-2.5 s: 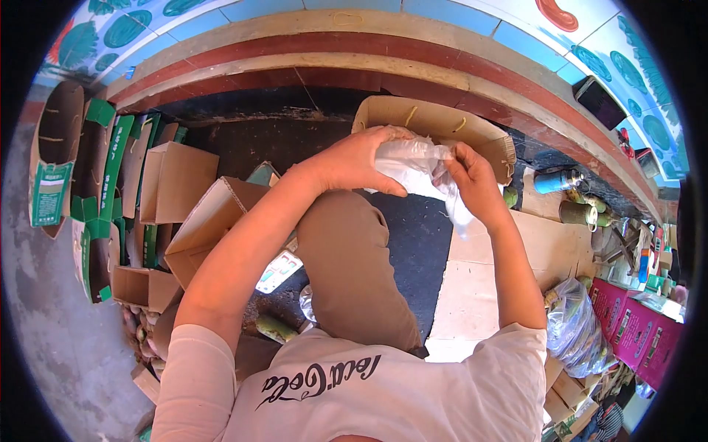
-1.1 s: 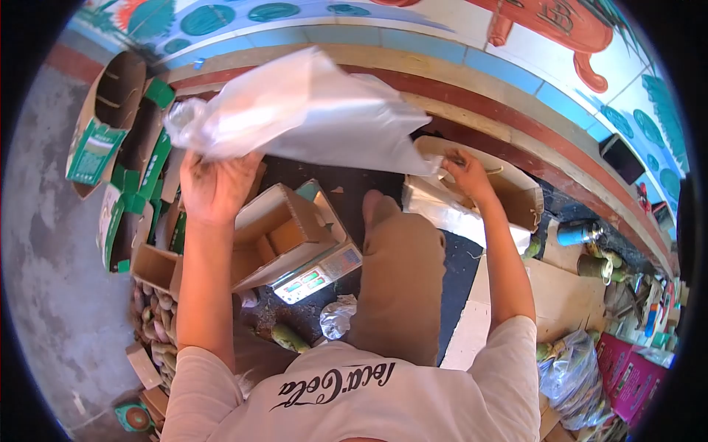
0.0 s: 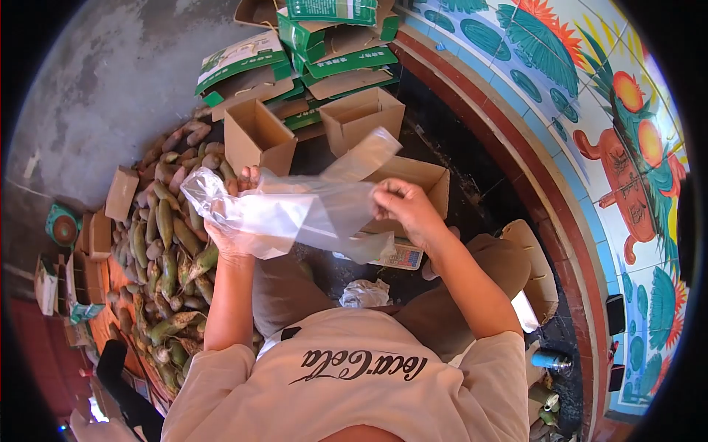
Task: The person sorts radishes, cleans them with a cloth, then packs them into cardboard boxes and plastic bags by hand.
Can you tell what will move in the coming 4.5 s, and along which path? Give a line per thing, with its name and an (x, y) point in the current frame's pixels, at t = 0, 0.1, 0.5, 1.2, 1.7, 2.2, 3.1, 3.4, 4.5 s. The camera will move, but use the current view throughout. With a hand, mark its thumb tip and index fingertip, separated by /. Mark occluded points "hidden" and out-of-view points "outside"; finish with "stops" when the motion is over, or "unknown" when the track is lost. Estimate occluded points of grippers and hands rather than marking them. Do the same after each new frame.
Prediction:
clear plastic bag: (293, 212) (301, 222) (373, 255) (382, 251) (386, 206) (393, 208) (399, 74) (403, 124) (395, 185)
left hand: (210, 201)/(232, 190) (219, 221)/(251, 199) (284, 231)/(286, 208) (363, 213)/(366, 212) (311, 227)/(312, 227) (365, 189)/(358, 175) (188, 41)/(204, 35) (305, 143)/(309, 134) (386, 171)/(389, 180)
right hand: (377, 193)/(374, 196) (387, 180)/(386, 184) (408, 179)/(408, 185) (379, 221)/(391, 221) (476, 164)/(477, 162) (405, 137)/(399, 142) (570, 101)/(573, 90) (513, 177)/(507, 166) (411, 176)/(407, 179)

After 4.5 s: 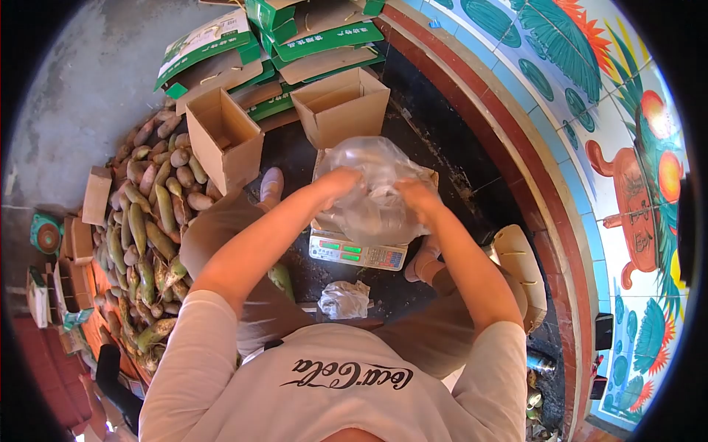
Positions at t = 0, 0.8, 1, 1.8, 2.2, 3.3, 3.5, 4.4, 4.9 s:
clear plastic bag: (374, 193) (370, 197) (372, 190) (364, 176) (337, 184) (374, 191) stops
left hand: (363, 177)/(366, 187) (354, 193)/(351, 188) (347, 183)/(350, 176) (331, 168)/(333, 180) (307, 155)/(312, 163) (338, 178)/(344, 162) (338, 149)/(333, 145) (306, 167)/(302, 163) (321, 221)/(321, 214)
right hand: (393, 184)/(389, 184) (389, 193)/(389, 189) (406, 186)/(410, 178) (346, 203)/(343, 198) (360, 212)/(352, 206) (455, 178)/(451, 175) (446, 171)/(444, 176) (437, 197)/(440, 188) (414, 242)/(409, 232)

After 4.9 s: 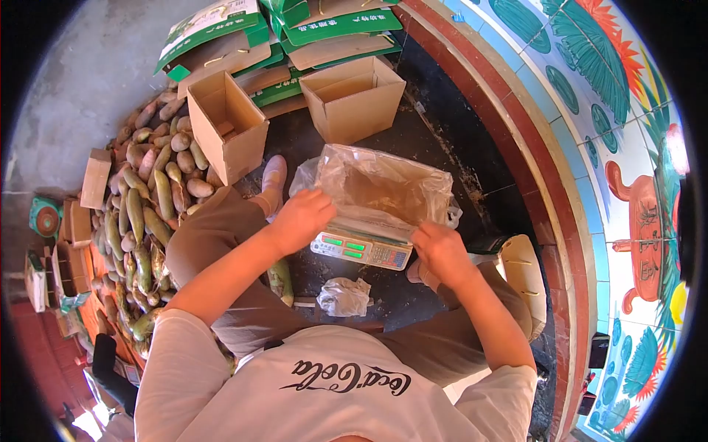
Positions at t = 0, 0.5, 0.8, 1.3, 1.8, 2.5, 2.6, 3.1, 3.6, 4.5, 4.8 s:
clear plastic bag: (382, 190) (381, 191) (371, 185) (395, 189) (393, 200) (373, 189) (361, 191) (373, 190) (384, 198) stops
open brown cardboard box: (382, 193) (382, 193) (375, 190) (382, 185) (378, 194) (376, 195) (363, 197) (375, 197) (384, 201) stops
left hand: (326, 223)/(326, 216) (327, 238)/(326, 231) (321, 202)/(308, 179) (326, 206)/(314, 181) (323, 203)/(315, 183) (323, 200)/(304, 179) (310, 193)/(286, 163) (188, 286)/(183, 283) (209, 360)/(201, 358) (186, 368)/(168, 362) (185, 357)/(178, 358)
right hand: (423, 252)/(418, 241) (421, 262)/(418, 253) (388, 205)/(387, 201) (349, 203)/(341, 192) (405, 222)/(406, 216) (364, 198)/(364, 199) (354, 215)/(351, 206) (366, 233)/(363, 222) (338, 212)/(338, 198) (131, 410)/(127, 411) outside/(158, 433)

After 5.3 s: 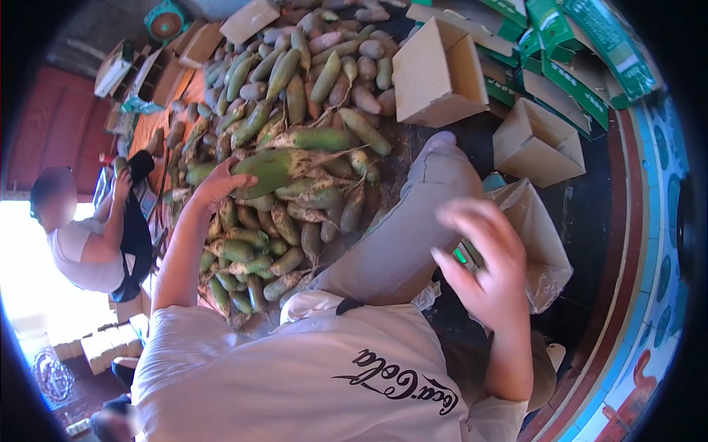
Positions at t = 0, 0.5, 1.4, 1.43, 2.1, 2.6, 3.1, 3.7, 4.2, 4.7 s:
clear plastic bag: (533, 243) (533, 243) (533, 243) (533, 243) (533, 243) (527, 237) (526, 234) (517, 226) stops
open brown cardboard box: (531, 245) (531, 245) (531, 245) (531, 245) (531, 245) (525, 241) (524, 238) (516, 227) stops
green radish with speckled root: (271, 171) (495, 138) (534, 274) (532, 274) (481, 291) (521, 235) (491, 227) (504, 234) hidden hidden
left hand: (253, 179)/(241, 160) (457, 95)/(459, 81) (543, 238)/(542, 230) (541, 241)/(542, 232) (459, 250)/(458, 243) (492, 253)/(511, 247) (490, 255)/(497, 253) (433, 108)/(438, 102) (364, 222)/(359, 215) (391, 231)/(374, 210)
right hand: (443, 253)/(448, 215) (525, 189)/(563, 136) (521, 316)/(563, 278) (520, 317)/(560, 279) (485, 332)/(518, 293) (528, 265)/(545, 239) (494, 246)/(508, 227) (510, 239)/(516, 233) (487, 272)/(489, 267) (447, 294)/(453, 284)

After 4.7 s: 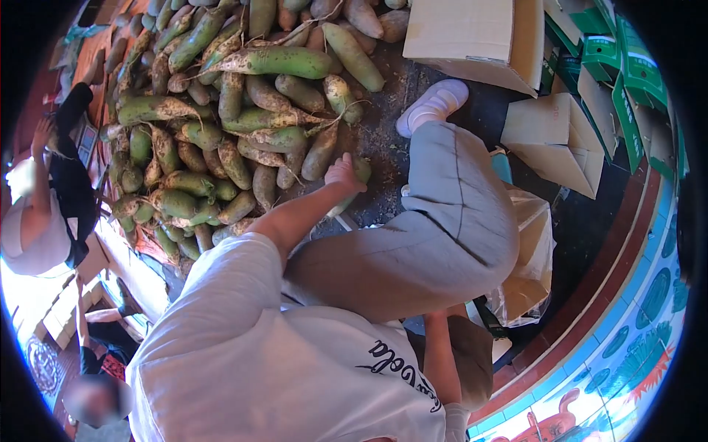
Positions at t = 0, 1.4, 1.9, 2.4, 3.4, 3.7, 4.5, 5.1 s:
plump green radish with muddy root: (175, 203) (175, 203) (187, 192) (294, 36) (462, 290) (419, 241) (403, 222) (415, 234)
crumpled white cloth: (385, 262) (385, 262) (385, 262) (385, 262) (385, 262) (385, 262) (433, 291) (447, 284)
left hand: (363, 189)/(347, 158) (207, 208)/(207, 177) (194, 200)/(185, 170) (229, 45)/(214, 15) (485, 267)/(488, 256) (438, 255)/(438, 214) (413, 227)/(412, 185) (432, 230)/(427, 194)
right hand: (415, 280)/(424, 269) (414, 251)/(419, 242) (413, 245)/(417, 235) (555, 254)/(589, 234) (447, 330)/(467, 291) (435, 274)/(427, 257) (443, 296)/(445, 280) (449, 281)/(458, 261)

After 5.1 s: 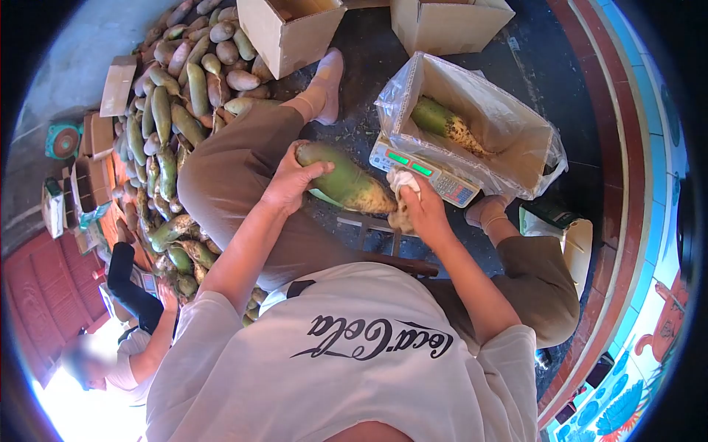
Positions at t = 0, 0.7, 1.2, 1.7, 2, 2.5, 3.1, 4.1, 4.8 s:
clear plastic bag: (470, 127) (470, 127) (470, 127) (470, 127) (466, 111) (470, 117) (480, 114) (478, 126) (461, 141)
open brown cardboard box: (470, 129) (470, 129) (470, 129) (470, 129) (469, 117) (472, 121) (480, 125) (475, 129) (458, 145)
plump green radish with muddy root: (343, 179) (344, 184) (351, 190) (485, 143) (441, 129) (426, 143) (429, 136) (451, 147) hidden
crumpled white cloth: (403, 197) (388, 185) (403, 234) (474, 200) (467, 202) (462, 206) (472, 216) (423, 238) (414, 242)
left hand: (332, 163)/(319, 145) (332, 162)/(326, 152) (348, 177)/(334, 148) (423, 168)/(420, 119) (425, 184)/(438, 147) (421, 182)/(432, 152) (420, 171)/(433, 153) (412, 147)/(424, 143) (200, 279)/(194, 275)
right hand: (399, 192)/(399, 170) (377, 190)/(377, 166) (403, 233)/(409, 215) (497, 194)/(520, 121) (460, 154)/(459, 115) (449, 160)/(447, 139) (432, 140)/(439, 136) (444, 253)/(448, 246) (450, 228)/(454, 222)

